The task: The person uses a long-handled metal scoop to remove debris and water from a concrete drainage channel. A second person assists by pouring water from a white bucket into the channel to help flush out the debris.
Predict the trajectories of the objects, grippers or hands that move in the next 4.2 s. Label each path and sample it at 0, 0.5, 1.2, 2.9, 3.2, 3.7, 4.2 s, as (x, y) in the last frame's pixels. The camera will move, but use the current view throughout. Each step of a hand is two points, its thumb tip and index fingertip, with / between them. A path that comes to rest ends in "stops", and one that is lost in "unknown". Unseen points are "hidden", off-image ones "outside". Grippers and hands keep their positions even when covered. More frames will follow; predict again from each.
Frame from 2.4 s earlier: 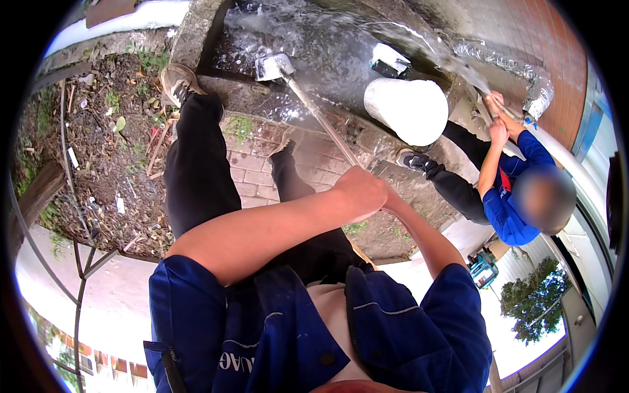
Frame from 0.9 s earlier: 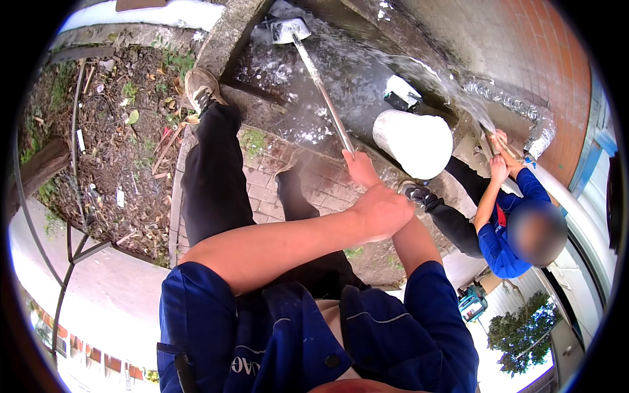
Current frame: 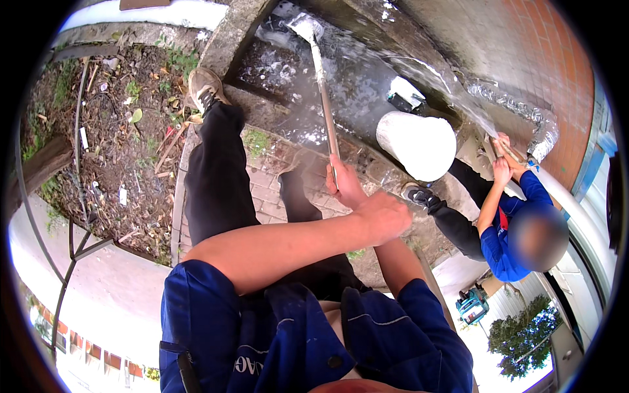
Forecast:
long-handled metal scoop: (322, 88) (303, 79) (307, 97) (284, 117) (309, 113) (319, 134) (297, 133)
right hand: (333, 156)/(329, 172) (307, 134)/(307, 153) (321, 169)/(321, 186) (302, 192)/(310, 209) (318, 198)/(322, 213) (329, 209)/(332, 222) (324, 212)/(328, 225)

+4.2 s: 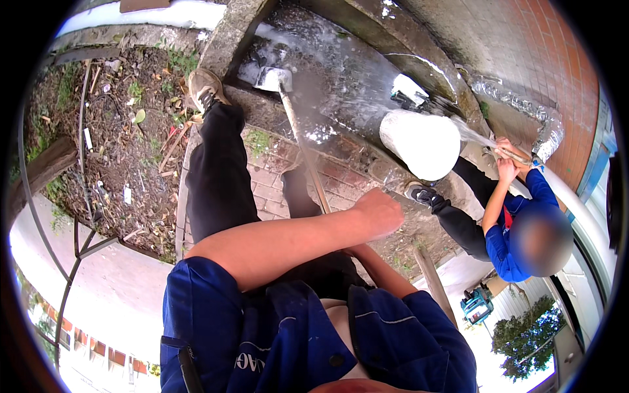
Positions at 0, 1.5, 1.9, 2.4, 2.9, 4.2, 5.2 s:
long-handled metal scoop: (297, 133) (292, 109) (292, 109) (290, 106) (308, 84) (312, 101) (314, 100)
right hand: (324, 212)/(328, 224) (310, 187)/(314, 201) (307, 184)/(309, 199) (300, 182)/(302, 196) (315, 164)/(315, 180) (324, 180)/(331, 192) (330, 179)/(339, 189)

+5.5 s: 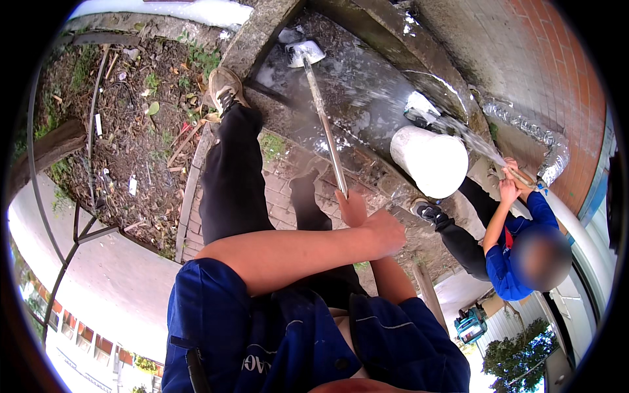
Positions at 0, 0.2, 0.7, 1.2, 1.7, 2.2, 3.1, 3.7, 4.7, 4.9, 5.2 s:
long-handled metal scoop: (321, 112) (317, 96) (329, 106) (332, 92) (318, 83) (316, 99) (309, 121) (315, 110) (320, 106) (318, 97) (321, 97)
right hand: (337, 191)/(344, 201) (330, 168)/(337, 179) (340, 187)/(345, 198) (338, 171)/(341, 183) (313, 154)/(315, 168) (314, 171)/(321, 178) (321, 206)/(327, 217) (322, 189)/(322, 203) (328, 183)/(326, 197) (322, 162)/(318, 175) (325, 165)/(322, 178)

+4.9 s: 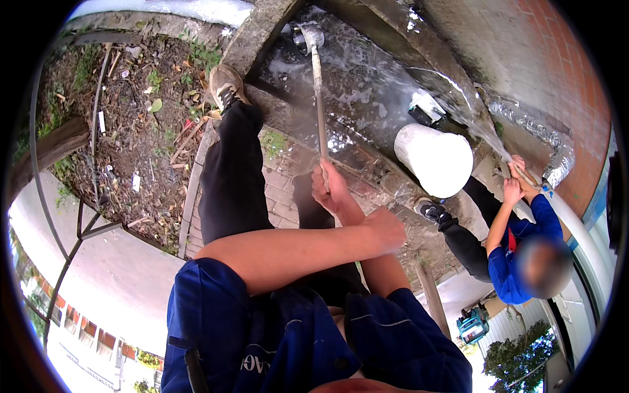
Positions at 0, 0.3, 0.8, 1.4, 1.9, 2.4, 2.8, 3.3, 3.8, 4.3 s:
long-handled metal scoop: (318, 94) (321, 94) (306, 113) (319, 100) (320, 113) (299, 118) (296, 108) (318, 117) (311, 102) (318, 87)
right hand: (322, 160)/(318, 174) (326, 163)/(323, 176) (315, 181)/(312, 195) (331, 167)/(327, 182) (321, 194)/(323, 208) (294, 189)/(293, 203) (292, 184)/(295, 198) (321, 191)/(321, 204) (314, 174)/(316, 186) (317, 157)/(319, 171)

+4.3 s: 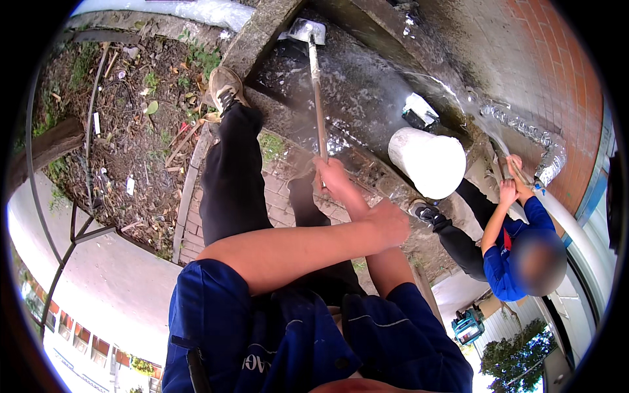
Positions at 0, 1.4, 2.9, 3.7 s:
long-handled metal scoop: (317, 90) (322, 119) (322, 130) (315, 100)
left hand: (392, 234)/(388, 235) (407, 223)/(411, 216) (403, 223)/(404, 223) (407, 221)/(408, 216)
right hand: (316, 159)/(318, 173) (337, 197)/(345, 208) (350, 206)/(358, 213) (330, 170)/(333, 185)

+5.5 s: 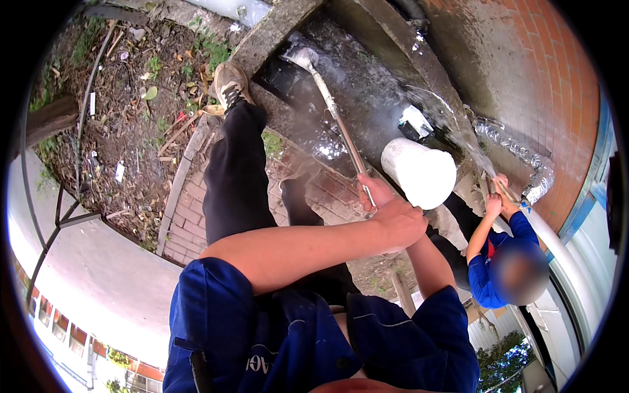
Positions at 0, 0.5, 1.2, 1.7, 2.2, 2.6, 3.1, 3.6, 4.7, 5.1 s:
long-handled metal scoop: (334, 113) (340, 119) (328, 118) (334, 128) (375, 108) (367, 3) (149, 9) (297, 14) (340, 142) (350, 139)
left hand: (407, 231)/(411, 222) (406, 231)/(406, 224) (399, 234)/(396, 230) (399, 237)/(395, 234) (360, 257)/(360, 254) (361, 260)/(369, 258) (370, 247)/(378, 242) (364, 253)/(370, 244) (342, 275)/(347, 270) (343, 273)/(347, 269)
right hand: (359, 173)/(360, 188) (373, 179)/(373, 193) (369, 178)/(366, 192) (381, 194)/(372, 204) (415, 233)/(401, 245) (419, 117)/(401, 132) (212, 39)/(223, 26) (342, 116)/(346, 118) (352, 205)/(344, 212) (360, 200)/(347, 206)

